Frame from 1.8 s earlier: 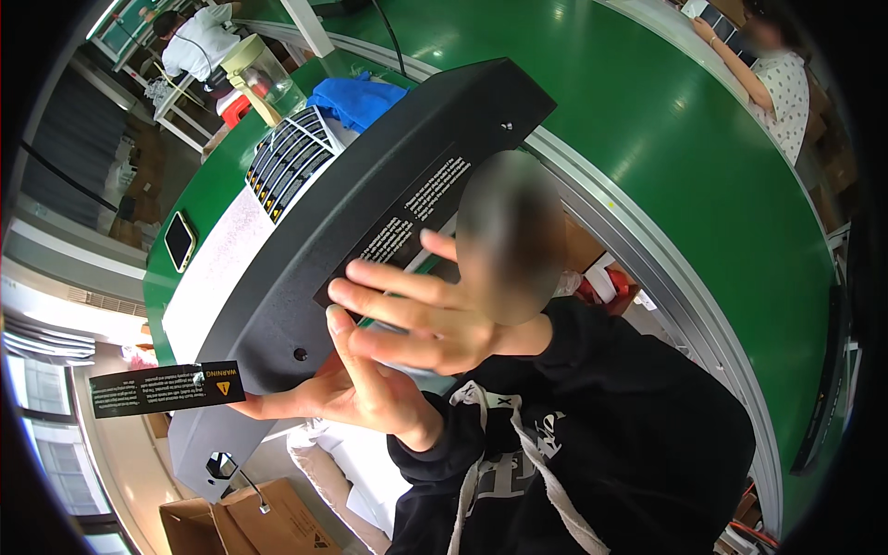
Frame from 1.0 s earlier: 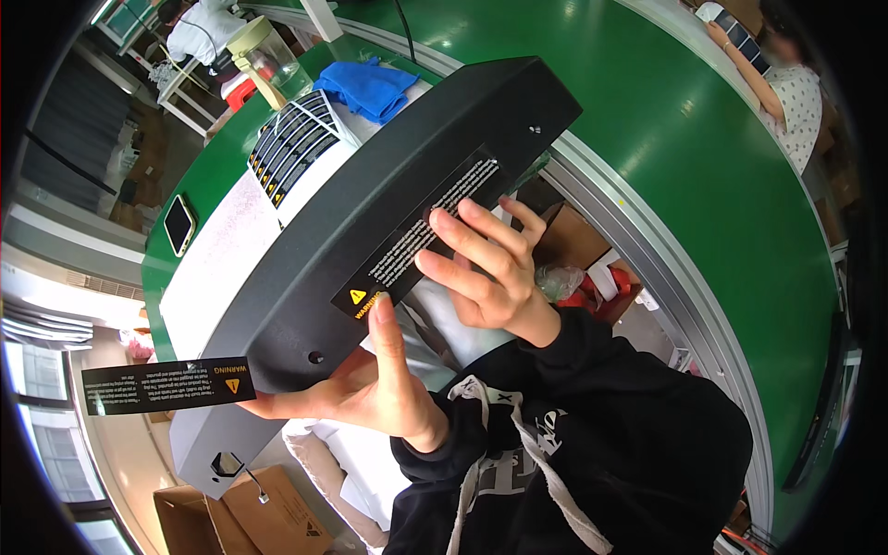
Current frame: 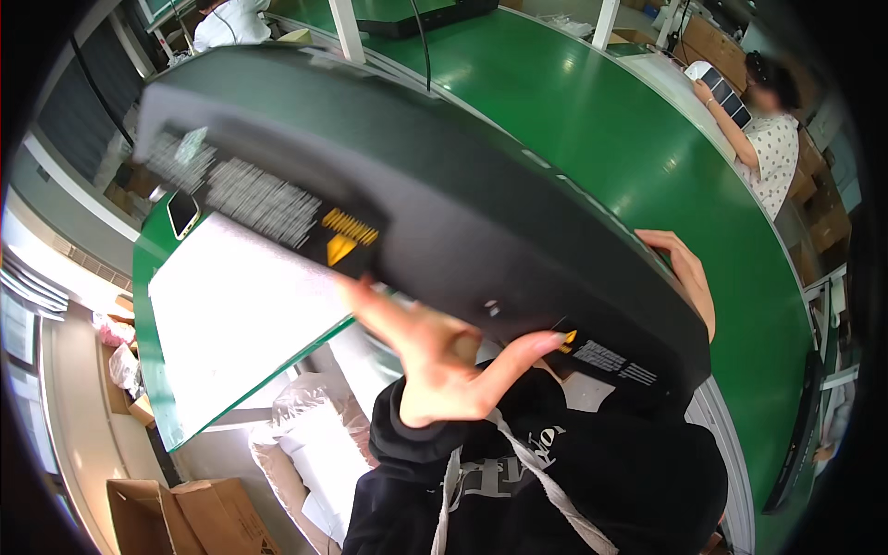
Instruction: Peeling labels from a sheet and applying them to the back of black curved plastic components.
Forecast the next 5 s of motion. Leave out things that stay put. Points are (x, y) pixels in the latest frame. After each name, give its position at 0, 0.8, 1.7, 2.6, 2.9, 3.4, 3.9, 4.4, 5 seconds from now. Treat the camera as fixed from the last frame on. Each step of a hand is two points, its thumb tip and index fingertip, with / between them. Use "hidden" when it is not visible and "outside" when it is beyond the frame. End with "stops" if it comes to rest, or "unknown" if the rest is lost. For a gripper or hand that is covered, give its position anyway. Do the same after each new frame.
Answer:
black curved plastic component: (465, 229) (650, 162) (646, 183) stops
black warning label: (257, 201) (429, 102) (436, 232) (502, 246) (494, 243) (497, 234) (478, 213) (462, 195) (464, 190)
left hand: (543, 349)/(340, 239) (500, 224)/(433, 160) (411, 292)/(403, 276) (469, 293)/(461, 269) (474, 293)/(456, 249) (410, 280)/(342, 242) (397, 265)/(381, 251) (398, 268)/(384, 254) unknown
right hand: (673, 249)/(646, 242) (694, 188)/(690, 207) (473, 187)/(471, 180) (512, 254)/(515, 243) (514, 253)/(516, 244) (527, 241)/(528, 233) (479, 259)/(477, 212) (481, 242)/(474, 199) (485, 235)/(477, 194)

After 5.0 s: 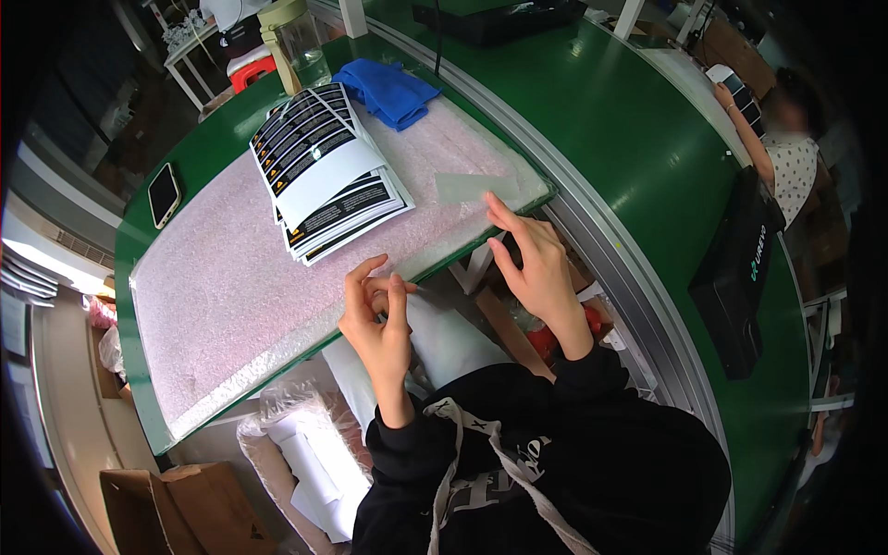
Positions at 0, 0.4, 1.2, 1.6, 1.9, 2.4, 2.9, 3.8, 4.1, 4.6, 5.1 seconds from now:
black curved plastic component: (498, 19) (498, 19) (498, 19) (498, 19) (498, 19) (498, 19) (498, 19) (568, 61) (577, 63) outside outside

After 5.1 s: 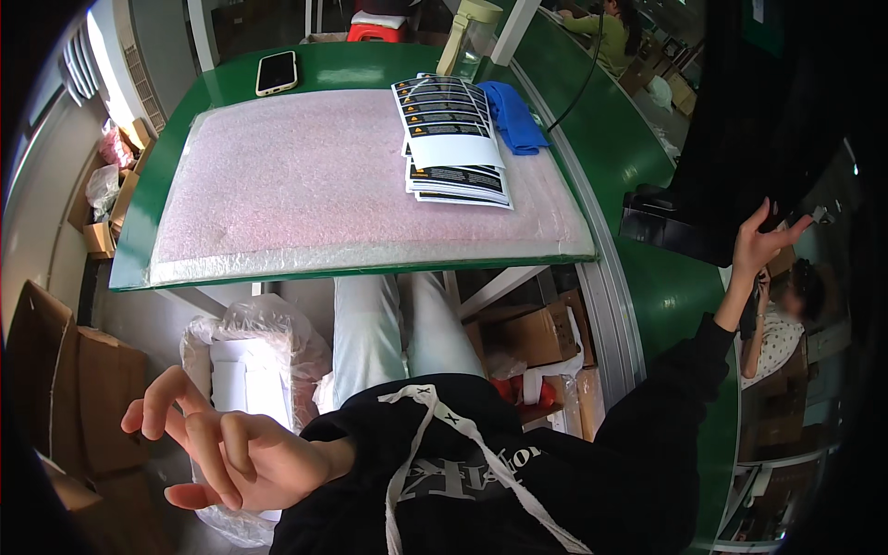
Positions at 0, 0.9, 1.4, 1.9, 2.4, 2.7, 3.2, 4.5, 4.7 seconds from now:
black curved plastic component: (735, 146) (453, 125) (521, 155) (493, 182) (486, 197) (482, 201) (481, 201) (462, 202) (495, 204)
black warning label: hidden (543, 167) (652, 172) (663, 157) (569, 224) (565, 232) (563, 235) (579, 243) (567, 238)
left hand: (185, 507)/(128, 415) (455, 167)/(457, 145) (444, 188)/(460, 178) (512, 238)/(446, 161) (518, 261)/(441, 173) (512, 258)/(430, 178) (490, 269)/(428, 179) (491, 243)/(420, 188) (479, 238)/(423, 185)
right hand: (762, 194)/(807, 212) (543, 157)/(575, 135) (626, 230)/(662, 189) (718, 222)/(681, 188) (574, 212)/(595, 215) (568, 216)/(592, 218) (565, 220)/(590, 221) (610, 240)/(618, 204) (611, 235)/(624, 224)

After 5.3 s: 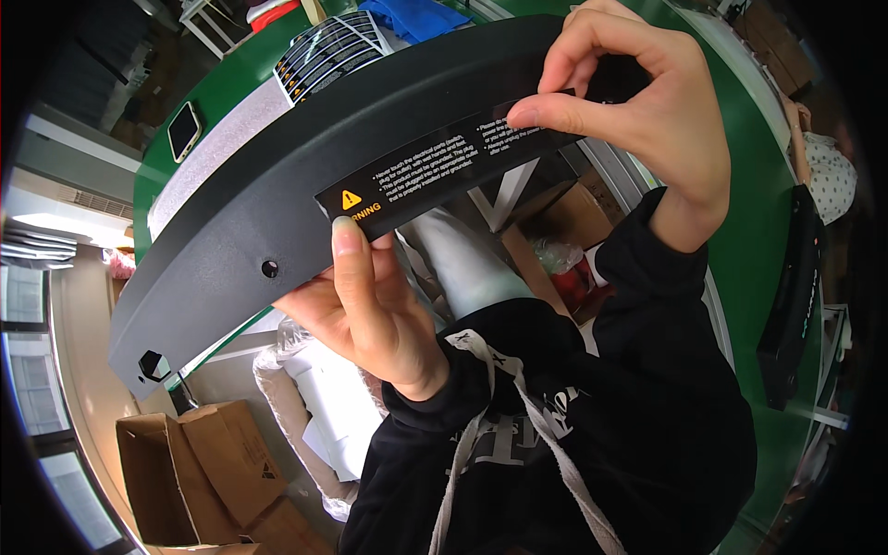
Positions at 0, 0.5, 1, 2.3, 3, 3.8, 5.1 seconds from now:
black curved plastic component: (319, 180) (326, 172) (330, 171) (350, 150) (725, 42) (727, 143) hidden
black warning label: (451, 157) (446, 153) (450, 153) (453, 143) (771, 313) hidden hidden
sheet of warning labels: (330, 55) (330, 55) (330, 55) (330, 55) (330, 55) (357, 78) (249, 63)
left hand: (321, 236)/(269, 210) (319, 238)/(273, 218) (322, 238)/(290, 223) (345, 205)/(278, 192) (787, 210)/outside (327, 81)/(304, 95) (301, 67)/(301, 59)
right hand: (516, 114)/(556, 90) (512, 111)/(552, 92) (506, 109)/(549, 94) (603, 137)/(606, 72) (778, 200)/(747, 171) (756, 147)/(756, 166) (312, 77)/(313, 55)

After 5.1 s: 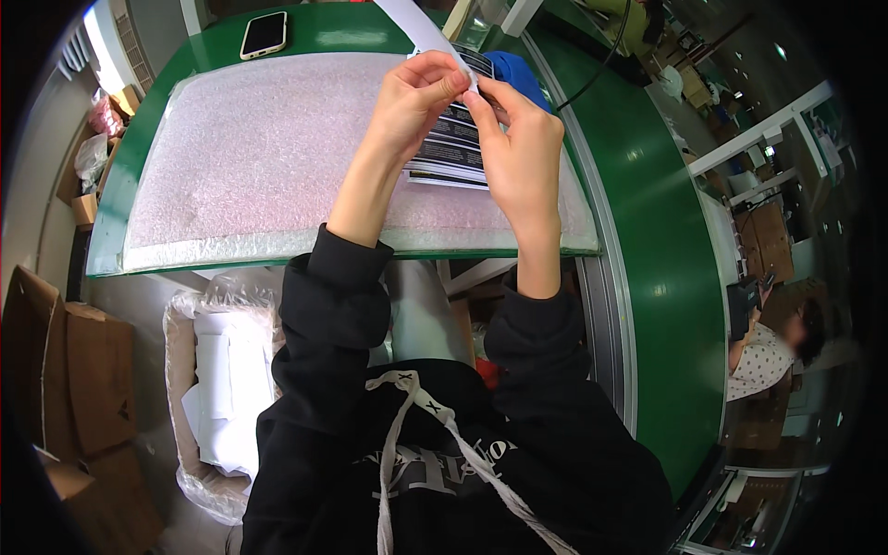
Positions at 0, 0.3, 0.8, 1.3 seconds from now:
sheet of warning labels: (433, 39) (451, 60) (485, 62) (485, 98)
black warning label: hidden hidden (515, 31) outside
left hand: (459, 77)/(461, 71) (459, 80)/(460, 68) (431, 49)/(434, 44) (449, 18)/(439, 27)
right hand: (469, 95)/(475, 78) (467, 89)/(474, 66) (531, 14)/(526, 11) outside

